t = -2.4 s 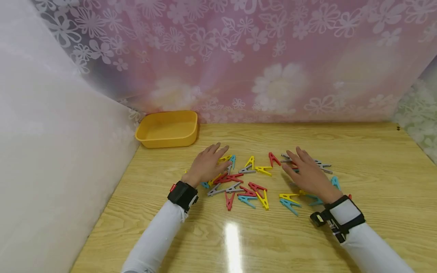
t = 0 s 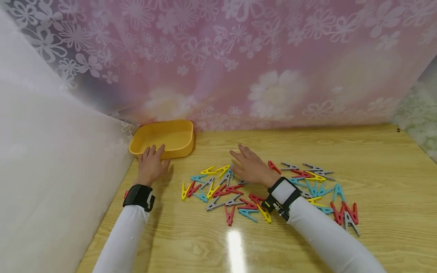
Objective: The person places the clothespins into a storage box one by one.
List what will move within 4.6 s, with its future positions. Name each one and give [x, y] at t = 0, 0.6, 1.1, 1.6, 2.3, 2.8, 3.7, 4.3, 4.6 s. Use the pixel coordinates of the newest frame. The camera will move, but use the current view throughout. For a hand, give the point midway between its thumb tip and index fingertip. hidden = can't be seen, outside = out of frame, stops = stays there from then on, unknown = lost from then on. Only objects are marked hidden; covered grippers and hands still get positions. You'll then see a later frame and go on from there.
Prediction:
yellow plastic storage box: [163, 139] [166, 139] [183, 138] [202, 137] [236, 135] [242, 136] [242, 136] [246, 137] [246, 139]
left hand: [170, 152] [175, 154] [192, 155] [213, 155] [246, 154] [251, 149] [211, 128] [217, 132] [219, 136]
right hand: [234, 159] [239, 160] [246, 158] [255, 158] [273, 157] [280, 154] [268, 151] [277, 143] [279, 140]

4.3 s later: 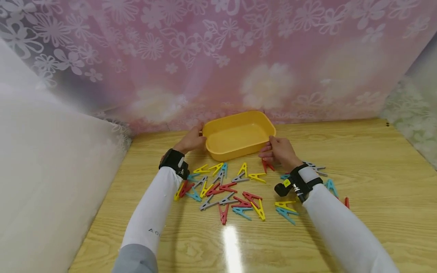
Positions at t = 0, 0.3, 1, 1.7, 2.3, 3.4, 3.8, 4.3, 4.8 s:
yellow plastic storage box: [239, 135] [239, 137] [242, 142] [246, 141] stops
left hand: [210, 131] [212, 135] [212, 149] [224, 158] [216, 146] [228, 130] [228, 137] stops
right hand: [270, 141] [272, 137] [267, 136] [268, 129] [287, 132] [311, 148] [320, 148] [311, 157] [301, 161]

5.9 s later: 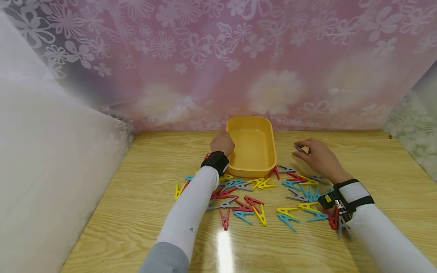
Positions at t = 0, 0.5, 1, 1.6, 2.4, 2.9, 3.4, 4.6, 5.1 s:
gray clothespin: [300, 149] [276, 136] [265, 140] [253, 144] stops
gray clothespin: hidden hidden hidden hidden [317, 172] [317, 170] [305, 146] [259, 162] [259, 162]
right hand: [296, 150] [271, 137] [261, 137] [298, 142] [324, 172] [324, 172] [312, 150] [289, 147] [283, 161]

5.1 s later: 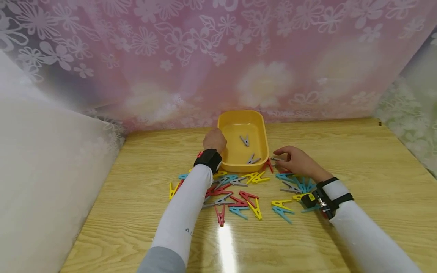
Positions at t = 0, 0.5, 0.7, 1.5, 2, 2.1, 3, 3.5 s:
gray clothespin: [279, 160] [277, 160] [279, 158] [264, 137] [231, 149] stops
right hand: [277, 158] [273, 163] [276, 159] [261, 137] [251, 138] [253, 139] [283, 146] [304, 153]

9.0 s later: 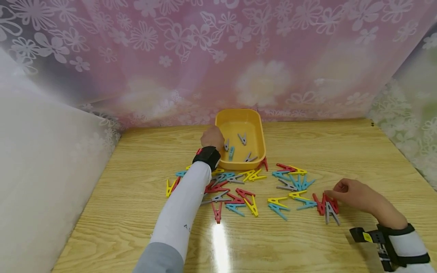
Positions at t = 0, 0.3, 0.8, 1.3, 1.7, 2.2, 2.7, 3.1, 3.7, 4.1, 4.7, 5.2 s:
red clothespin: [333, 202] [332, 203] [333, 203] [329, 187] [292, 147] [244, 146] stops
gray clothespin: [330, 212] [330, 212] [330, 212] [330, 212] [330, 212] [330, 212] [330, 212] [330, 212] [330, 212] [330, 207] [326, 178] [273, 135]
right hand: [332, 192] [332, 193] [331, 191] [331, 176] [297, 139] [266, 127] [296, 143] [319, 163] [333, 200] [333, 213] [329, 186] [278, 143]

